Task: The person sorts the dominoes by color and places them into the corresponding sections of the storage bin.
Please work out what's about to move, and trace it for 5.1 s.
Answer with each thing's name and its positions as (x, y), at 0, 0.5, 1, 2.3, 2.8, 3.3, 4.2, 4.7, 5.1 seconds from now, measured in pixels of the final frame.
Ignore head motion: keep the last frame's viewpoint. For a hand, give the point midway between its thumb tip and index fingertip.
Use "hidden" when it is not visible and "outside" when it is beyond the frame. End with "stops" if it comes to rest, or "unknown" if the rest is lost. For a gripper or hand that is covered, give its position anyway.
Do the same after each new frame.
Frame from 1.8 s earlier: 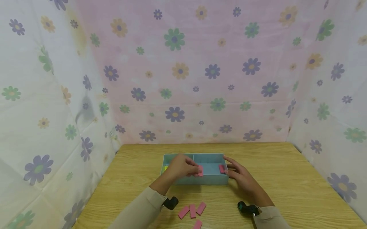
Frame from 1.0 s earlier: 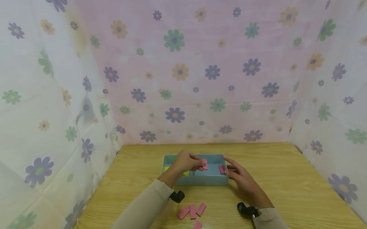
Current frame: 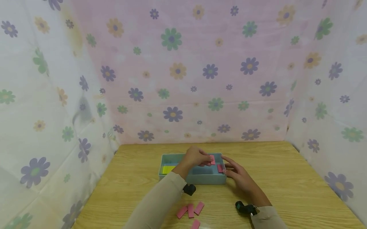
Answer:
pink domino: (212, 160) (213, 162) (213, 164) (215, 167) stops
left hand: (215, 160) (217, 162) (217, 163) (214, 162) (216, 161) (218, 157) (217, 153) (211, 161) (203, 173)

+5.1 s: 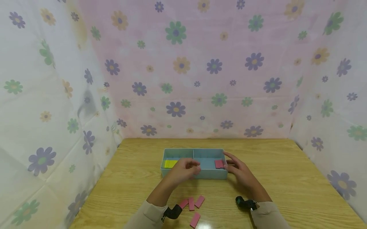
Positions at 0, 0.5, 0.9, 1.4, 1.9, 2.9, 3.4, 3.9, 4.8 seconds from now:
pink domino: (200, 202) (200, 202) (200, 202) (200, 202) (201, 200) (198, 193) (198, 193) (198, 191) (202, 179)
left hand: (205, 167) (202, 182) (204, 192) (205, 198) (205, 199) (203, 195) (202, 194) (203, 192) (206, 179)

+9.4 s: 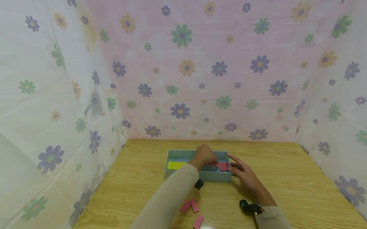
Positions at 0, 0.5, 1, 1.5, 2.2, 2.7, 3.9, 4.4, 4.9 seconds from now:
left hand: (220, 163) (219, 162) (221, 155) (222, 155) (221, 155) (220, 153) (194, 182) (194, 201) (195, 201)

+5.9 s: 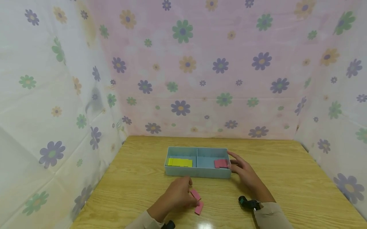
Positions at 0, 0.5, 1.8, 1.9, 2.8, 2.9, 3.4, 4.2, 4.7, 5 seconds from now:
pink domino: (190, 198) (189, 198) (190, 187) (190, 185) (200, 165) (202, 163) (208, 159) (213, 156) (212, 159) (212, 160)
left hand: (199, 197) (193, 203) (194, 188) (194, 185) (204, 165) (205, 162) (212, 159) (217, 155) stops

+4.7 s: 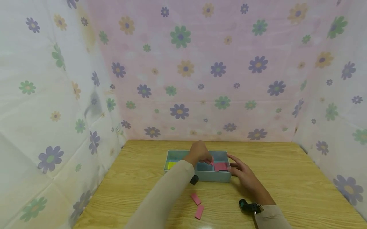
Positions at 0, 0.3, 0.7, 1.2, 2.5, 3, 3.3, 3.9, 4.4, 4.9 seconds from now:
left hand: (216, 161) (216, 161) (216, 161) (215, 159) (221, 152) (220, 152) (217, 149) (207, 156) (202, 170) (198, 190)

